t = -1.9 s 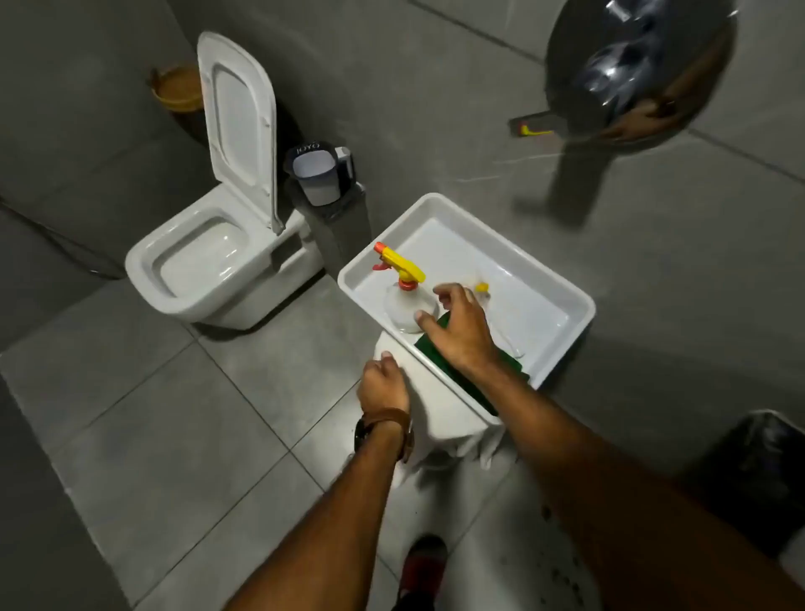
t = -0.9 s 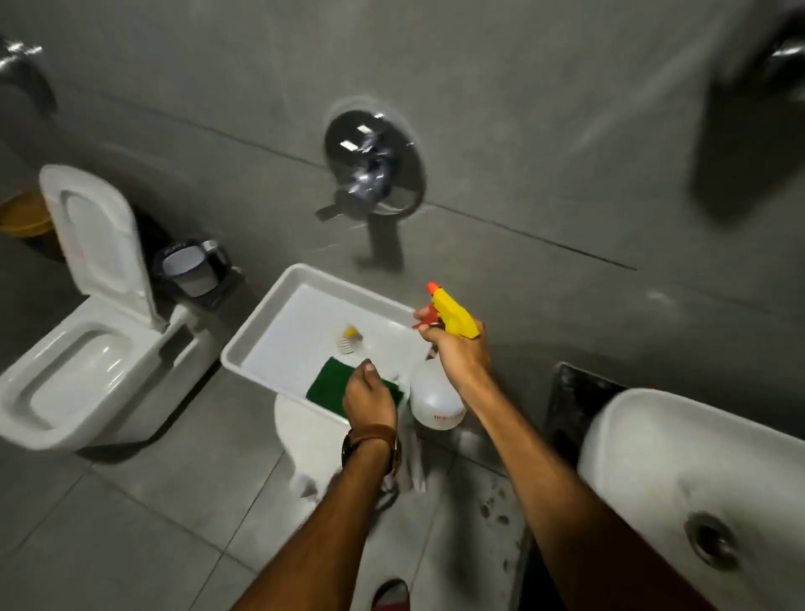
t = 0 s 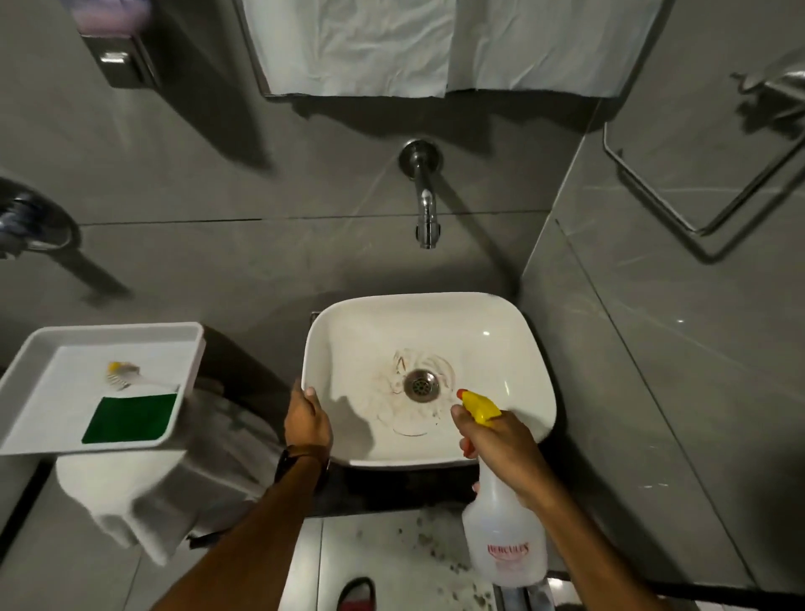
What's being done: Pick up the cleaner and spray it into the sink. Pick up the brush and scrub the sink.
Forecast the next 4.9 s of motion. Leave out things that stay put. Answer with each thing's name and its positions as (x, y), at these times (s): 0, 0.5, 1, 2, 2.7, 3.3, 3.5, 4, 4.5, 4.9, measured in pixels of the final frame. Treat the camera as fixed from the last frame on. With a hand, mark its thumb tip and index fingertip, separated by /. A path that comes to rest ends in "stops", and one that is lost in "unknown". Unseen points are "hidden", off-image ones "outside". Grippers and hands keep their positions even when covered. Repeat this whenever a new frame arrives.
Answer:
white spray bottle with yellow nozzle: (501, 510) (457, 494) (486, 448) (474, 540) (503, 487) (322, 441) (210, 416) (57, 396) (70, 411) (70, 411)
left hand: (309, 388)/(305, 382) (304, 387)/(302, 380) (304, 386)/(303, 381) (304, 387)/(304, 384) (304, 387)/(303, 383) (157, 404)/(161, 397) (67, 426)/(71, 420) (35, 451)/(28, 459) (53, 446)/(44, 448) (47, 444)/(29, 459)
right hand: (457, 405)/(454, 396) (417, 397)/(421, 423) (454, 354)/(457, 385) (412, 427)/(430, 449) (478, 379)/(478, 404) (267, 366)/(256, 361) (134, 359)/(117, 337) outside (101, 386)/(81, 377) (142, 376)/(148, 372)

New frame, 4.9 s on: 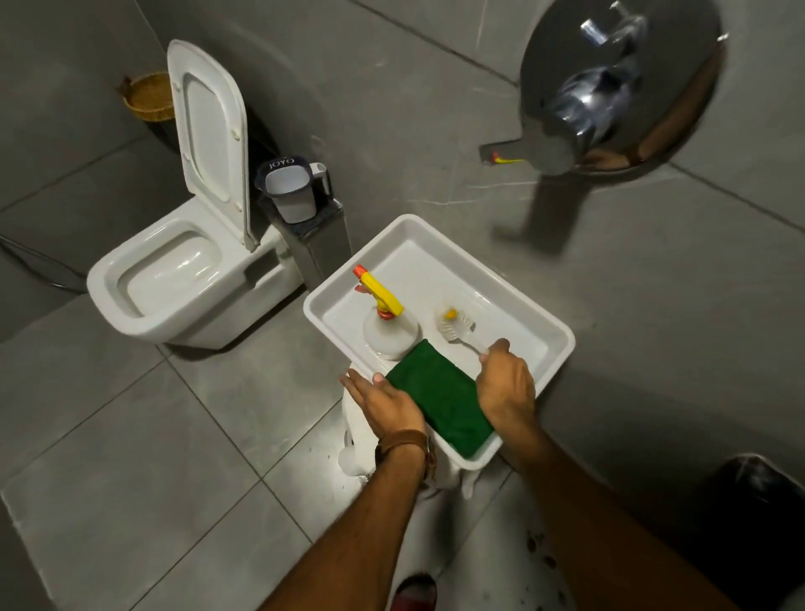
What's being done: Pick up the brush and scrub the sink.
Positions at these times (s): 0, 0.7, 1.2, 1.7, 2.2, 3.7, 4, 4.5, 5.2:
white and yellow scrub brush: (462, 331) outside outside outside outside outside outside outside outside
left hand: (374, 377)/(350, 371) outside/(773, 542) outside outside outside outside outside outside outside
right hand: (485, 362)/(492, 360) outside outside outside outside outside outside outside outside

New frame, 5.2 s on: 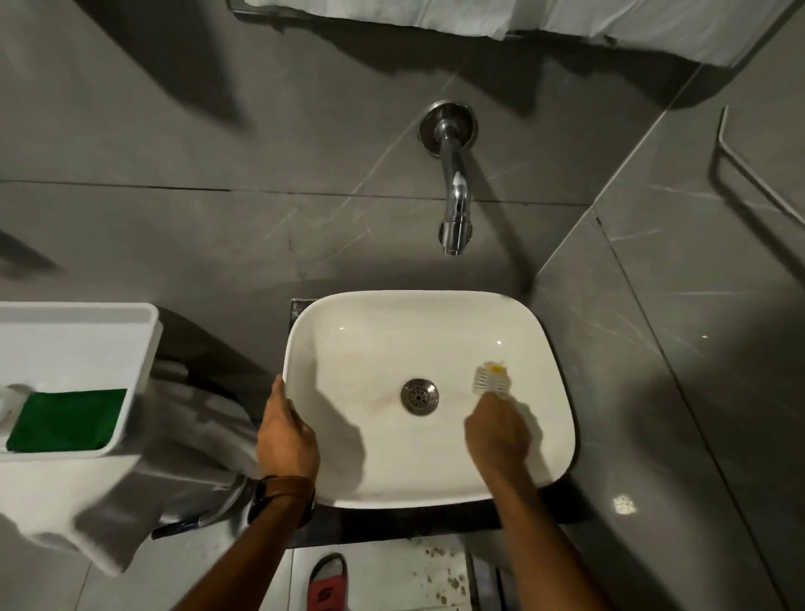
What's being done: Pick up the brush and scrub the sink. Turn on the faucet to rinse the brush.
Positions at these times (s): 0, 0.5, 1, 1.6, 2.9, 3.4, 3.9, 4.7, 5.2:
white and yellow scrub brush: (492, 382) (414, 402) (319, 383) (456, 426) (449, 371) (448, 312) (454, 318) (457, 284) (443, 385)
left hand: (287, 406)/(276, 380) (288, 406)/(277, 379) (299, 402)/(281, 376) (292, 391)/(277, 376) (439, 229)/(438, 215) (477, 211)/(454, 236) (473, 230)/(456, 228) stops
right hand: (488, 413)/(488, 414) (431, 435)/(427, 427) (311, 404)/(316, 409) (457, 448)/(456, 437) (465, 377)/(470, 396) (466, 320)/(470, 340) (477, 321)/(478, 335) (482, 281)/(481, 306) (464, 386)/(470, 410)

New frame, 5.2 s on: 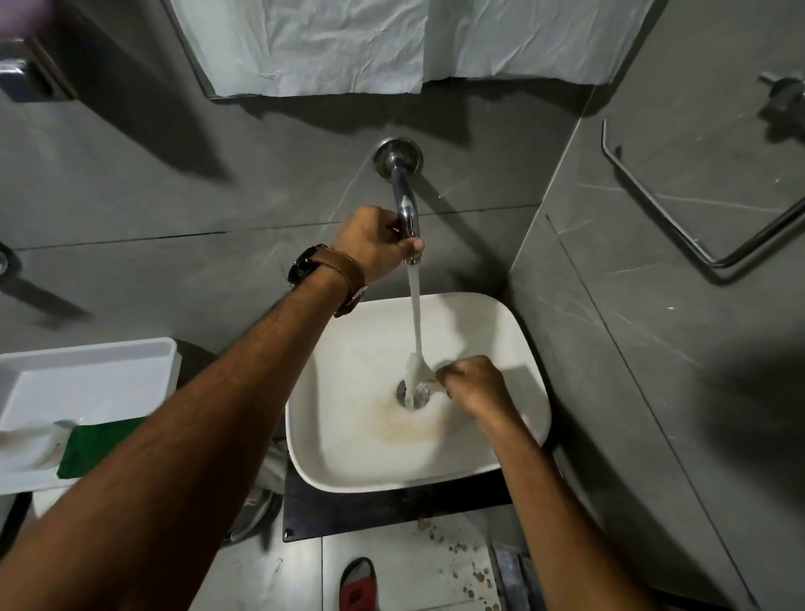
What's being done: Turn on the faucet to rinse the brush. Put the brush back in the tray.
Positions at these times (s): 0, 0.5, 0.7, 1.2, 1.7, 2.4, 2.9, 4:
white and yellow scrub brush: (421, 377) (427, 309) (423, 294) (419, 376) (424, 303) (426, 391) (404, 457) (69, 397)
left hand: (424, 243)/(411, 243) (425, 242)/(410, 243) (424, 242)/(410, 244) (425, 244)/(414, 241) (427, 243)/(410, 244) (415, 251)/(391, 268) (299, 438)/(272, 419) (26, 479)/(3, 500)
right hand: (439, 375)/(446, 396) (446, 308)/(443, 312) (448, 293)/(441, 301) (433, 368)/(435, 381) (449, 295)/(444, 302) (448, 381)/(449, 389) (419, 440)/(421, 448) (99, 392)/(90, 390)

